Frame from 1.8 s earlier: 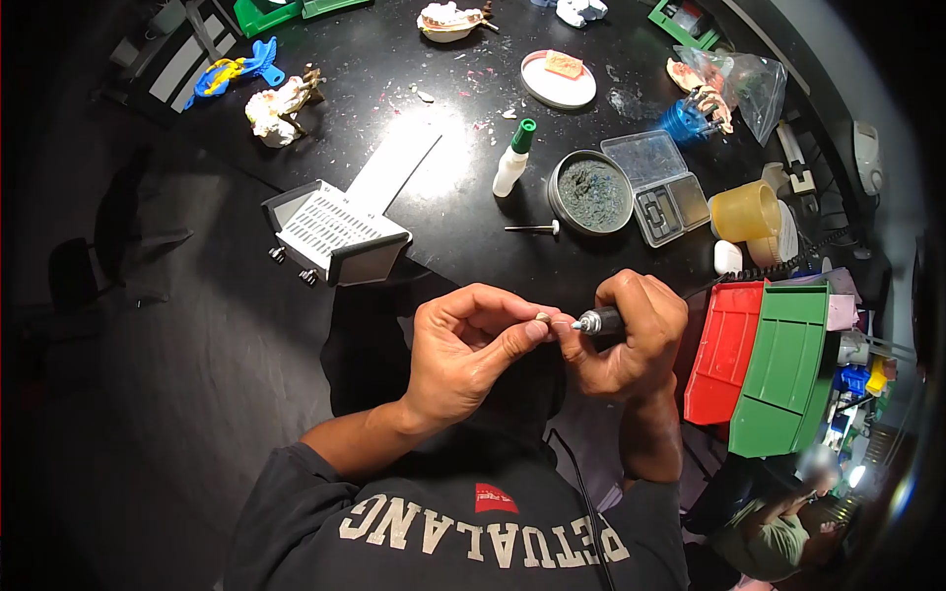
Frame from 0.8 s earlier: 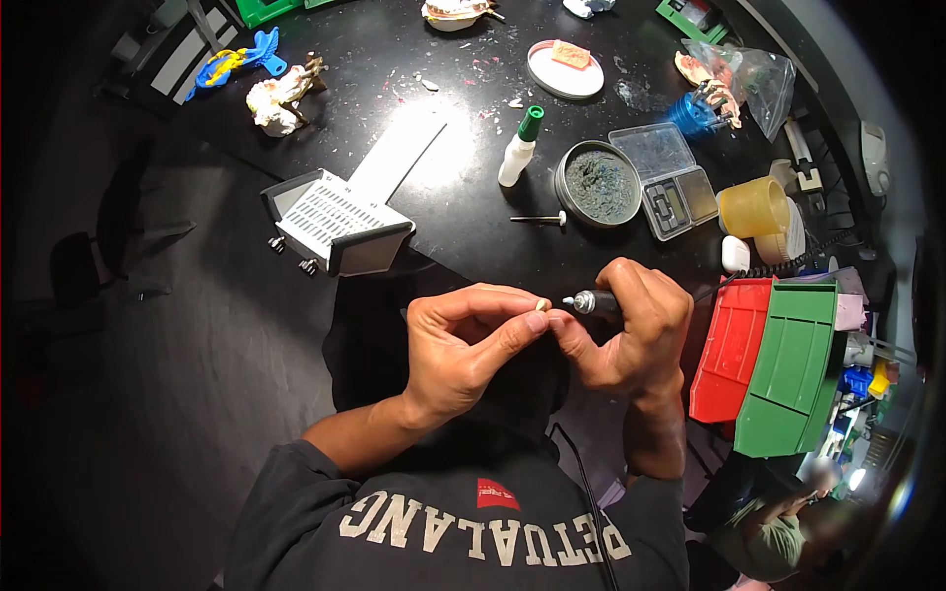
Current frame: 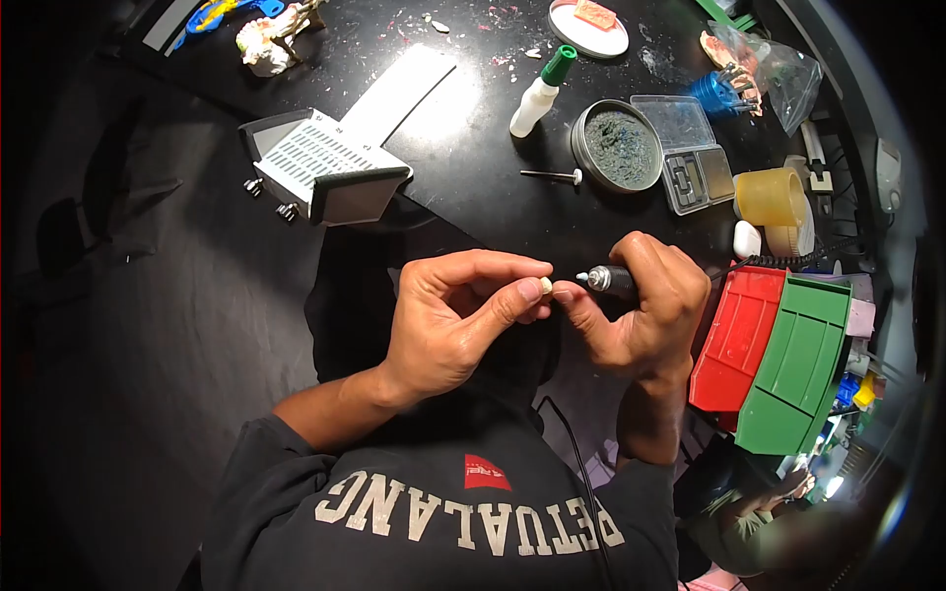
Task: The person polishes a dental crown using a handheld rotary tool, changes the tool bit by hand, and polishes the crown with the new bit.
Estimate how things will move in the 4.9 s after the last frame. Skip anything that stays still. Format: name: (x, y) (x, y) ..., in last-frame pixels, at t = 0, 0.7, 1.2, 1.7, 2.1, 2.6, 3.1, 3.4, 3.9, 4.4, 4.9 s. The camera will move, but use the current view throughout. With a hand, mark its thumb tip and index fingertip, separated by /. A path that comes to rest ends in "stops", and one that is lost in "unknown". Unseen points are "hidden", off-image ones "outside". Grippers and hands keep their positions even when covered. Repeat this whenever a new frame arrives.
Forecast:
small white dental crown: (545, 285) (530, 295) (512, 295) (505, 294) stops
black handheld rotary tool: (616, 281) (594, 288) (569, 300) (574, 299) (569, 301) (560, 300) stops
left hand: (533, 288)/(542, 267) (521, 299)/(527, 283) (512, 303)/(504, 287) (498, 296)/(494, 286) (510, 305)/(496, 292) (504, 303)/(496, 293) unknown
right hand: (546, 289)/(623, 285) (518, 312)/(606, 282) (501, 313)/(599, 299) (498, 318)/(601, 300) (501, 312)/(596, 300) (501, 313)/(589, 300) stops

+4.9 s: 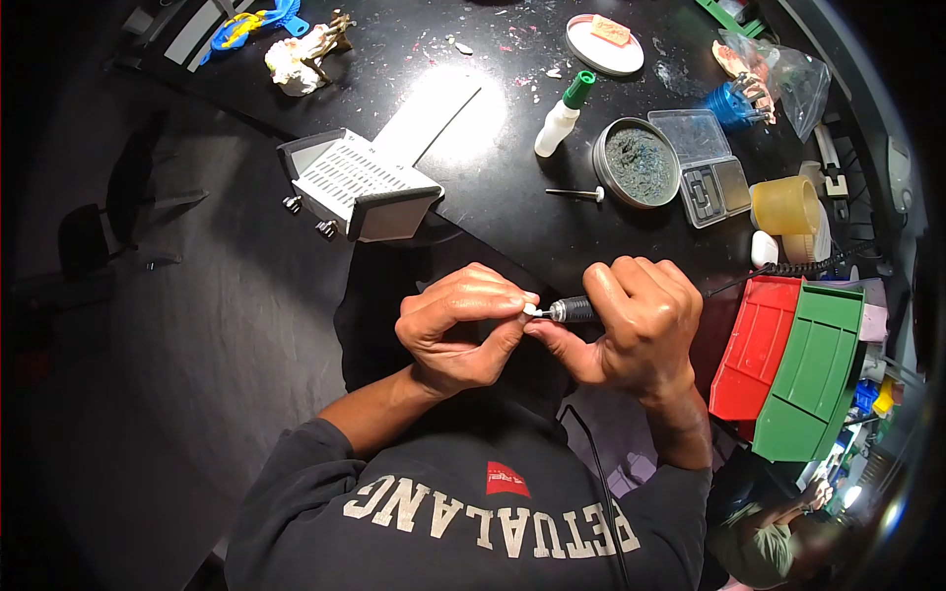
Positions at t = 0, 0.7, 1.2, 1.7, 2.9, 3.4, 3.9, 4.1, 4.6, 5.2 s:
left hand: (525, 312)/(520, 303) (526, 312)/(518, 304) (522, 314)/(519, 301) (531, 329)/(527, 317) (527, 329)/(531, 317) (524, 329)/(529, 316) stops
right hand: (525, 326)/(607, 310) (525, 325)/(607, 309) (526, 323)/(613, 309) (544, 316)/(616, 304) (522, 346)/(618, 312) stops

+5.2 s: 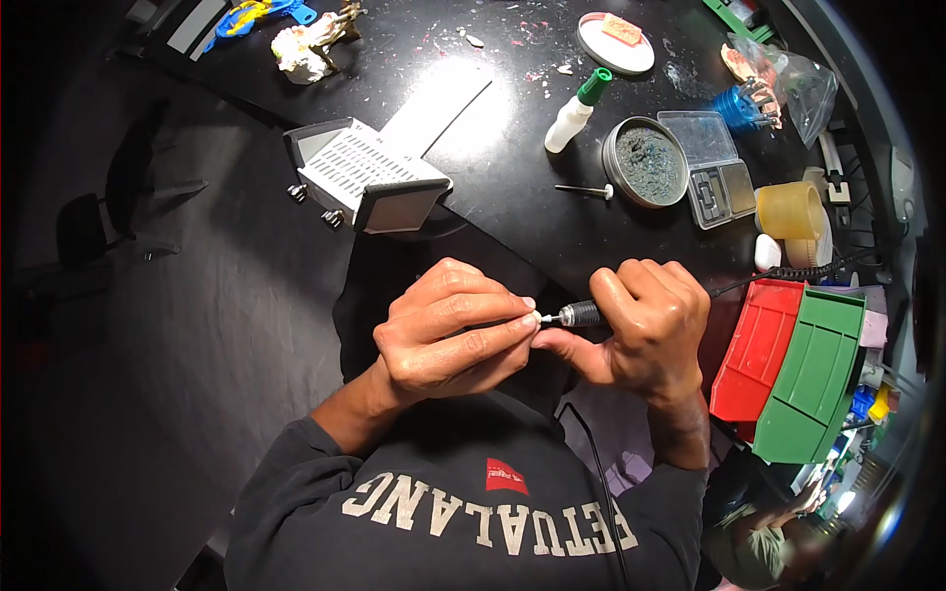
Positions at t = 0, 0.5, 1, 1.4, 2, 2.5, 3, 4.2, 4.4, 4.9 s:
left hand: (524, 326)/(532, 317) (525, 326)/(534, 317) (528, 322)/(534, 315) (530, 324)/(531, 316) (528, 327)/(533, 317) (524, 327)/(528, 316) (536, 336)/(536, 324) (539, 348)/(535, 324) stops
right hand: (527, 343)/(621, 313) (527, 343)/(622, 314) (527, 343)/(621, 313) (526, 344)/(623, 312) (527, 344)/(620, 312) (534, 336)/(626, 315) (541, 324)/(629, 315) stops

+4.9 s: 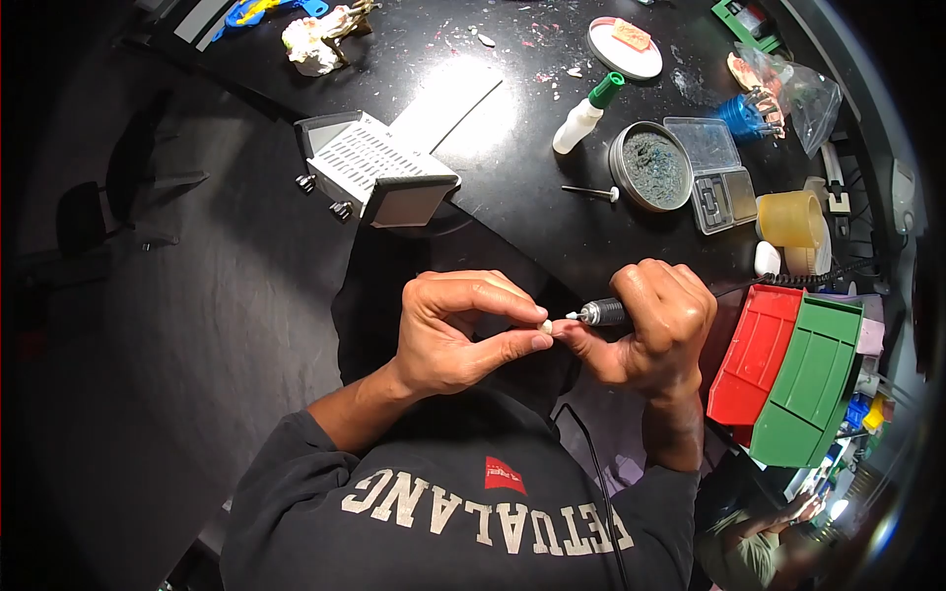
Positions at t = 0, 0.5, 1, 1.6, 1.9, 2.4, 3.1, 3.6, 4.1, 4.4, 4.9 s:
small white dental crown: (547, 327) (552, 327) (553, 324) (541, 313) (538, 312) (539, 314) (538, 312) (537, 310) (535, 310) (537, 311) (540, 318)
black handheld rotary tool: (609, 312) (610, 309) (608, 307) (611, 308) (594, 312) (591, 311) (590, 311) (593, 311) (590, 310) (590, 311) (613, 318)
left hand: (543, 346)/(536, 319) (543, 348)/(546, 324) (544, 339)/(547, 318) (531, 327)/(534, 303) (527, 326)/(530, 307) (530, 326)/(529, 311) (526, 327)/(529, 310) (528, 325)/(527, 302) (527, 323)/(524, 302) (526, 322)/(525, 302) (530, 332)/(531, 307)
right hand: (546, 322)/(629, 311) (547, 322)/(629, 305) (546, 320)/(630, 307) (541, 324)/(629, 308) (527, 350)/(625, 312) (525, 348)/(625, 312) (526, 348)/(624, 313) (526, 347)/(626, 312) (526, 344)/(622, 311) (528, 343)/(622, 311) (546, 322)/(633, 316)

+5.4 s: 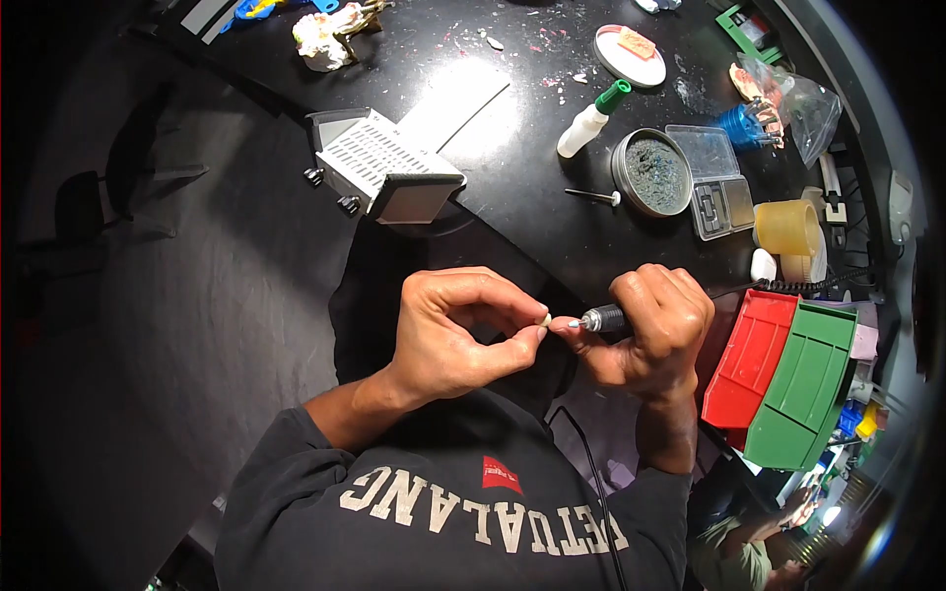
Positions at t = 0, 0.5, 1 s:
left hand: (533, 336)/(538, 311) (537, 341)/(540, 265) (539, 340)/(546, 302)

